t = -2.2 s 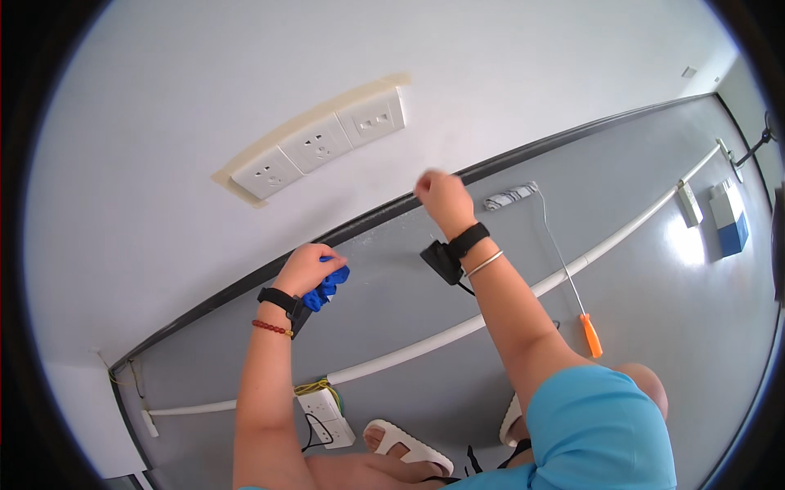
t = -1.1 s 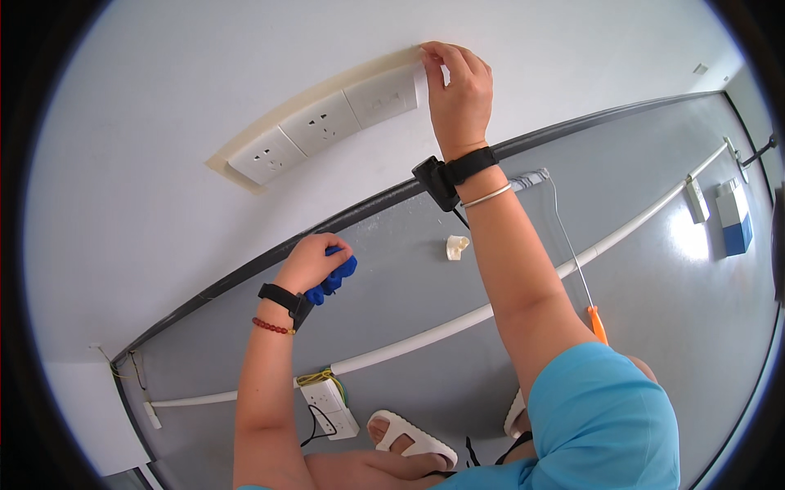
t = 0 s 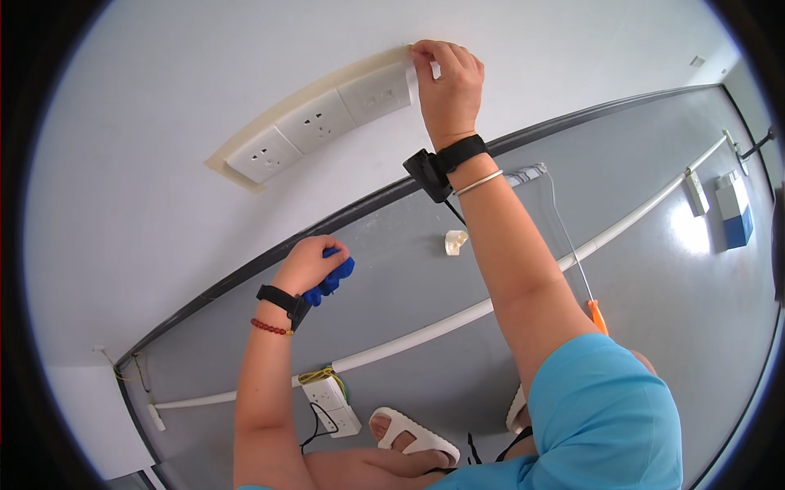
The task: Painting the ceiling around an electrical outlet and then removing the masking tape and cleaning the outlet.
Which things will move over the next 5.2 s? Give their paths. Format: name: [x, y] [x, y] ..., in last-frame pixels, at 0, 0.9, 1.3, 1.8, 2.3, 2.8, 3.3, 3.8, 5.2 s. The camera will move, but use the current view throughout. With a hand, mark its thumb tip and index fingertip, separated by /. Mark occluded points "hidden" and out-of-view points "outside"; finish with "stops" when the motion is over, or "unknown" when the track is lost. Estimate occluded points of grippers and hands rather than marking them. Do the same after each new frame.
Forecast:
blue cloth: [331, 277] [335, 276] [319, 261] [252, 266] [240, 266] [238, 264] [238, 260] [247, 253] [250, 264]
long strip of masking tape: [297, 96] [294, 95] [326, 81] [284, 155] [268, 192] [264, 207] [263, 210] [273, 206] [358, 308]
left hand: [347, 254]/[342, 257] [351, 255]/[346, 258] [332, 232]/[329, 234] [258, 217]/[264, 219] [240, 215]/[248, 215] [239, 215]/[244, 221] [243, 219]/[244, 222] [244, 207]/[248, 210] [256, 231]/[262, 228]
right hand: [417, 53]/[419, 50] [413, 51]/[418, 53] [364, 136]/[370, 137] [320, 269]/[322, 269] [323, 300]/[325, 300] [323, 310]/[326, 310] [336, 309]/[337, 310] [356, 304]/[352, 297] [420, 341]/[419, 339]

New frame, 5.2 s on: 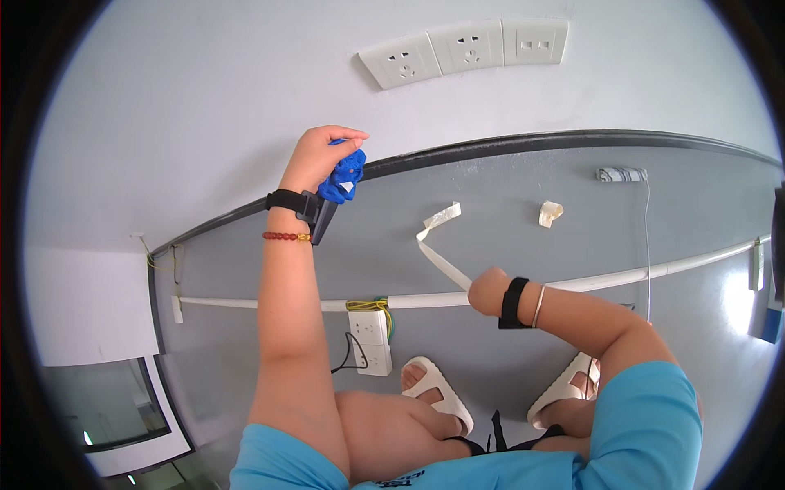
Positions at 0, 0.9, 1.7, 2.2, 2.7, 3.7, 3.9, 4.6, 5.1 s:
blue cloth: [343, 174] [410, 185] [401, 175] [400, 174] [416, 178] [421, 191] [427, 205] [426, 195] [422, 191]
long strip of masking tape: [432, 250] [449, 164] [447, 145] [455, 158] [456, 152] [448, 140] [454, 136] [465, 153] [471, 150]
left hand: [361, 143]/[366, 141] [438, 165]/[430, 157] [420, 138]/[430, 131] [418, 136]/[424, 130] [437, 154]/[433, 153] [443, 156]/[447, 150] [451, 174]/[458, 161] [449, 159]/[445, 162] [438, 149]/[441, 153]
right hand: [485, 302]/[483, 299] [450, 164]/[461, 161] [469, 163]/[471, 152] [450, 171]/[445, 162] [458, 144]/[449, 125] [459, 140]/[448, 131] [452, 143]/[451, 130] [462, 152]/[460, 137] [471, 151]/[464, 139]

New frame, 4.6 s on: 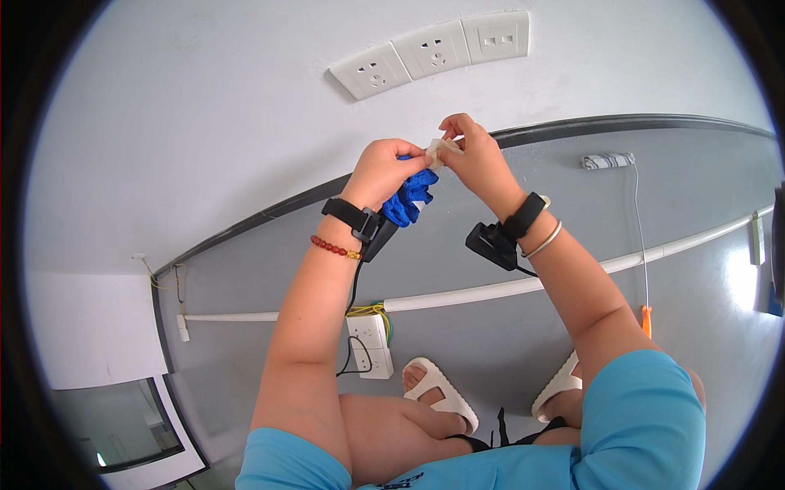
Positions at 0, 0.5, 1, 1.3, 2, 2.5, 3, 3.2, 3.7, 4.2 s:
blue cloth: [408, 195] [405, 192] [378, 153] [380, 148] [359, 94] [337, 73] [465, 33] [524, 40] [518, 19] [497, 79]
long strip of masking tape: [440, 151] [447, 148] [461, 218] stops
left hand: [427, 159]/[425, 162] [416, 150]/[421, 154] [365, 114]/[376, 122] [363, 114]/[376, 121] [236, 107]/[256, 93] [342, 194]/[354, 187] [366, 184]/[373, 182] [363, 190]/[368, 185] [381, 195]/[383, 192] [371, 204]/[374, 203]
right hand: [440, 151]/[437, 136] [449, 149]/[441, 138] [488, 170]/[489, 172] [418, 155]/[422, 119] [366, 122]/[353, 113] [345, 113]/[335, 104] [477, 63]/[468, 54] [539, 58]/[522, 43] [533, 42]/[518, 20] [511, 96]/[503, 75]

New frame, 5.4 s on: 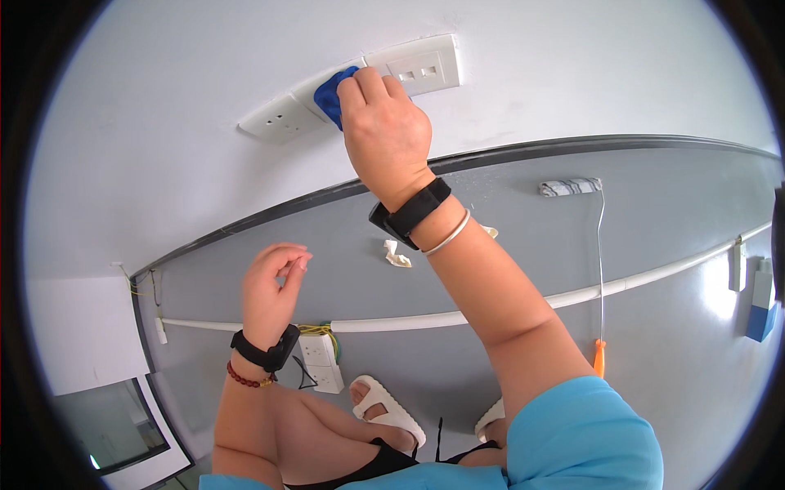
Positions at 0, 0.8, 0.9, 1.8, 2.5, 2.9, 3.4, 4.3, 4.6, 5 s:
blue cloth: [334, 96] [417, 88] [424, 112] [334, 104] [290, 120] [314, 162] [304, 170] [320, 118] [392, 89] [461, 50]
left hand: [298, 262]/[303, 257] [305, 273]/[310, 270] [303, 277]/[308, 272] [320, 271]/[324, 265] [304, 283]/[308, 277] [303, 289]/[307, 283] [300, 286]/[304, 280] [315, 264]/[318, 259] [331, 258]/[334, 253] [336, 259]/[340, 254]
right hand: [359, 109]/[357, 106] [436, 109]/[419, 91] [441, 127]/[429, 105] [359, 128]/[337, 105] [313, 138]/[295, 123] [330, 167]/[325, 147] [316, 166]/[316, 149] [325, 145]/[316, 143] [396, 107]/[388, 105] [471, 77]/[453, 52]

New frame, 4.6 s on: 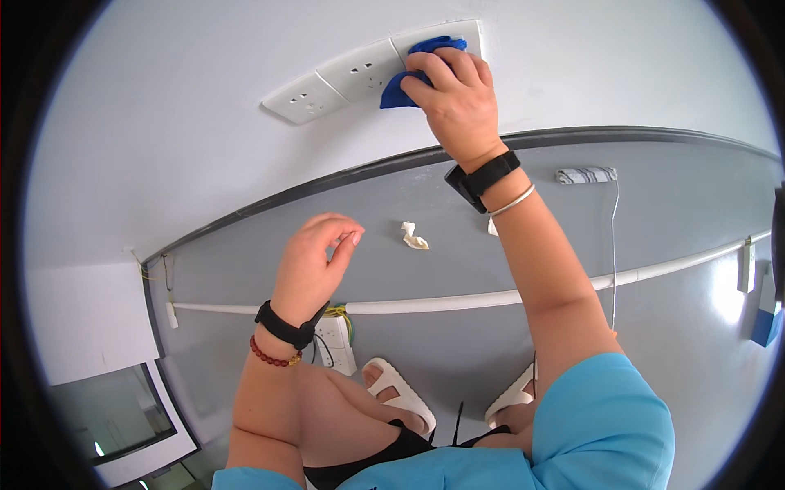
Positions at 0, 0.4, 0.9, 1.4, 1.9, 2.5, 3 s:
blue cloth: [417, 71] [486, 36] [350, 86] [312, 206] [672, 318] [592, 378] [567, 475]
paint roller with orange handle: [614, 250] [614, 250] [614, 250] [614, 250] [614, 250] [597, 271] [600, 340]
left hand: [354, 236]/[357, 231] [359, 237]/[363, 231] [368, 247]/[371, 240] [383, 277]/[371, 275] [392, 227]/[391, 223] [457, 292]/[459, 281] [494, 393]/[492, 379]
right hand: [421, 89]/[414, 86] [495, 62]/[479, 37] [352, 102]/[339, 92] [335, 189]/[319, 190] [667, 304]/[674, 302] [600, 366]/[607, 365] [577, 461]/[578, 457]

